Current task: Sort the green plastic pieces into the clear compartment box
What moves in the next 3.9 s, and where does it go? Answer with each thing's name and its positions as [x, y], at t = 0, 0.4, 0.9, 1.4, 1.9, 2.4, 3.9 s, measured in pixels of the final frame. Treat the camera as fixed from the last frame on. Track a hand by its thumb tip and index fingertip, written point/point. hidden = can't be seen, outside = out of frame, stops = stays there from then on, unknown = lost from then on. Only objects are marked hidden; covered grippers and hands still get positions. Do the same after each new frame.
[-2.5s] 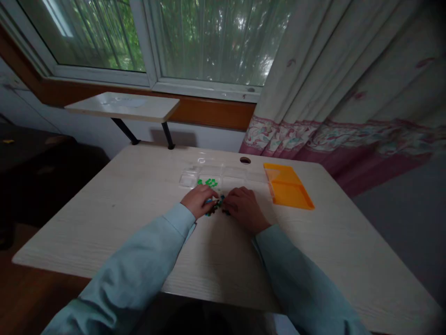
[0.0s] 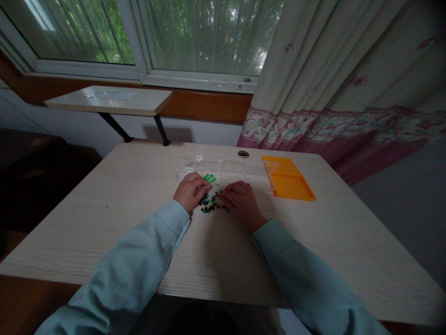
small green plastic piece: [211, 187] [201, 179] hidden hidden hidden hidden hidden
left hand: [209, 186]/[209, 187] [199, 178]/[198, 177] [200, 179]/[200, 176] [200, 179]/[200, 176] [201, 179]/[198, 180] [203, 180]/[200, 182] [209, 182]/[211, 181]

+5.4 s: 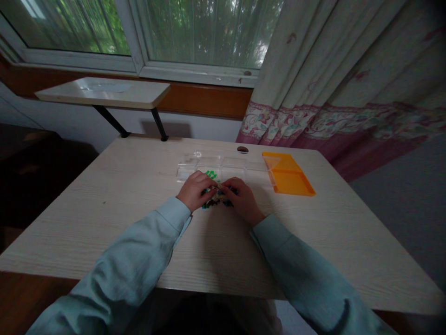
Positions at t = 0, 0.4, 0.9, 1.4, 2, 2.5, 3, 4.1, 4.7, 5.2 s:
small green plastic piece: [219, 187] [217, 186] [203, 175] hidden hidden hidden hidden hidden hidden hidden
small green plastic piece: hidden hidden hidden hidden hidden [219, 185] [218, 186] [202, 170] hidden hidden
left hand: [217, 191]/[218, 188] [215, 188]/[214, 187] [203, 174]/[201, 174] [201, 174]/[202, 173] [206, 178]/[207, 176] [215, 188]/[219, 184] [215, 190]/[218, 189] [200, 171]/[202, 169] stops
right hand: [221, 187]/[222, 189] [222, 186]/[221, 189] [219, 193]/[216, 191] [215, 200]/[210, 198] [217, 199]/[214, 198] [221, 189]/[219, 187] [221, 189]/[219, 187] [225, 189]/[219, 182] [221, 192]/[216, 188] [214, 200]/[208, 197]

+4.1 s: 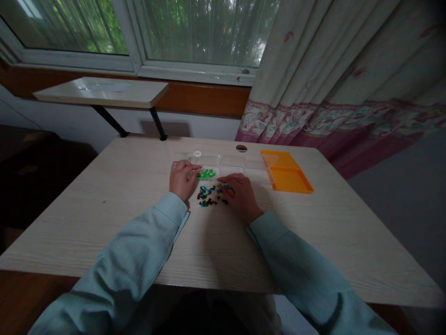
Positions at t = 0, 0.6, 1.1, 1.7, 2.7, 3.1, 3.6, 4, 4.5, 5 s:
small green plastic piece: hidden hidden hidden hidden hidden hidden [214, 189] [215, 184] [207, 175] [207, 175]
left hand: [199, 170]/[201, 168] [198, 170]/[202, 166] [199, 171]/[204, 167] [201, 172]/[205, 168] [206, 176]/[210, 173] [207, 177]/[211, 174] [207, 177]/[211, 174] [213, 185]/[214, 184] [207, 175]/[206, 177] [206, 175]/[205, 176]
right hand: [223, 187]/[218, 181] [220, 190]/[215, 187] [213, 198]/[207, 195] [213, 197]/[210, 193] [216, 195]/[213, 191] [218, 193]/[215, 193] [217, 193]/[214, 192] [219, 187]/[218, 185] [225, 183]/[221, 180] [240, 185]/[237, 186]

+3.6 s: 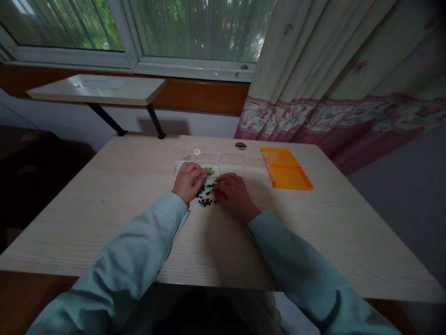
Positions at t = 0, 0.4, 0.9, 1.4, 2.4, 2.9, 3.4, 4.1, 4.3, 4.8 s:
small green plastic piece: [213, 187] [214, 182] [206, 173] [206, 173] [206, 172] [205, 172] [202, 169] hidden hidden hidden
small green plastic piece: hidden hidden hidden hidden hidden hidden [222, 186] [218, 182] [217, 180] [202, 170]
left hand: [206, 175]/[210, 172] [212, 183]/[213, 182] [206, 174]/[205, 175] [205, 173]/[204, 174] [206, 173]/[204, 174] [206, 173]/[204, 174] [202, 170]/[201, 168] [216, 182]/[217, 183] [216, 182]/[216, 183] [203, 170]/[202, 172]
right hand: [216, 191]/[213, 190] [218, 185]/[217, 183] [224, 181]/[220, 178] [240, 183]/[237, 184] [225, 187]/[221, 186] [223, 188]/[222, 187] [224, 186]/[223, 186] [222, 186]/[220, 183] [223, 185]/[220, 183] [234, 185]/[231, 187]

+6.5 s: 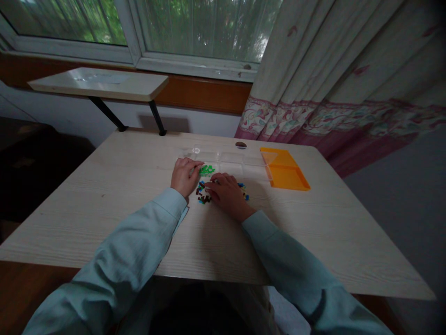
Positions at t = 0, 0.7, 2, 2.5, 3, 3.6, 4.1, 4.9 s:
small green plastic piece: hidden [211, 184] [215, 179] [216, 181] [202, 169] hidden hidden hidden
left hand: [200, 167]/[204, 164] [202, 167]/[205, 165] [215, 180]/[216, 183] [216, 184]/[214, 186] [203, 168]/[199, 168] [199, 166]/[199, 165] [199, 166]/[199, 165] [197, 165]/[199, 161]
right hand: [210, 191]/[206, 186] [215, 190]/[213, 186] [220, 182]/[219, 178] [217, 186]/[216, 182] [226, 180]/[219, 174] [223, 184]/[221, 184] [219, 185]/[217, 184] [220, 186]/[217, 185]

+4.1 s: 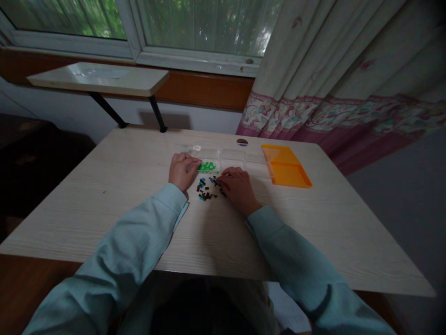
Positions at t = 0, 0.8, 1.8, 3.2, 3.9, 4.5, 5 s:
right hand: [220, 182]/[218, 181] [220, 183]/[218, 182] [219, 184]/[217, 185] [220, 184]/[218, 183] [238, 182]/[233, 182] [233, 181]/[230, 180] [208, 187]/[203, 184]

